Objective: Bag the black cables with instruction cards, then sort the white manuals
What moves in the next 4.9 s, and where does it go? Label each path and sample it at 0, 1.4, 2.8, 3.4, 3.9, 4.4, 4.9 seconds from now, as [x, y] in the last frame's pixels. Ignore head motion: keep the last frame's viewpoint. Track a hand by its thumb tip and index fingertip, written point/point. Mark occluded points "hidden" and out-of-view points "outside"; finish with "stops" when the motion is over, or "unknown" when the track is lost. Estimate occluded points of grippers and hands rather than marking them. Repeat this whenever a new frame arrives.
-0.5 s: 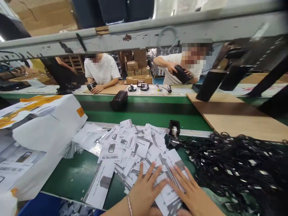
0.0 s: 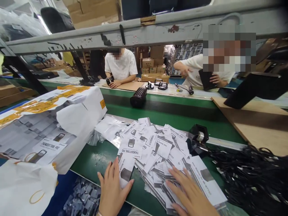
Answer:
white Thunder Trail Pro manual: [126, 169] [109, 174] [116, 202] [114, 194] [111, 189] [111, 187] [117, 181]
white Thunder Trail Pro manual: [131, 146] [129, 145] [119, 202] [119, 194] [121, 190] [120, 188] [127, 182]
white Thunder Trail Pro manual: hidden hidden [130, 154] [136, 153] [140, 154] [145, 145] [148, 146]
left hand: [126, 176]/[116, 158] [108, 170]/[112, 155] [108, 168]/[139, 180] [112, 194]/[124, 169] [110, 172]/[121, 164] [109, 171]/[121, 161] [113, 166]/[126, 157]
right hand: [176, 198]/[165, 182] [129, 153]/[131, 140] [116, 183]/[109, 171] [135, 147]/[140, 139] [142, 145]/[144, 145] [152, 138]/[156, 139] [149, 140]/[155, 143]

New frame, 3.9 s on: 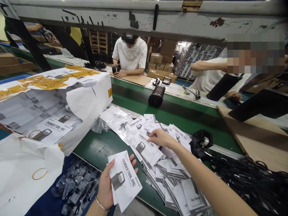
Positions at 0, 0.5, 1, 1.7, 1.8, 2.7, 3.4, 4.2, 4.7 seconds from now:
white Thunder Trail Pro manual: [117, 177] [117, 175] [124, 170] [127, 166] [125, 166] [123, 168] stops
white Thunder Trail Pro manual: [125, 179] [125, 177] [132, 173] hidden hidden hidden hidden hidden hidden
white Thunder Trail Pro manual: [145, 148] [152, 141] [158, 142] [133, 173] [133, 174] [130, 169] [126, 169] stops
left hand: [116, 160]/[128, 155] [115, 159]/[128, 152] [120, 156]/[134, 149] [119, 155]/[133, 149] [119, 157]/[129, 147] [121, 157]/[129, 148] [119, 156]/[121, 145] [125, 158]/[128, 148] [124, 160]/[129, 149]
right hand: [148, 140]/[151, 141] [160, 135]/[164, 137] [162, 137]/[164, 140] [126, 197]/[126, 166] [131, 187]/[128, 167] [130, 199]/[131, 175] [147, 144]/[152, 133] [141, 158]/[141, 145] [134, 168]/[137, 173]

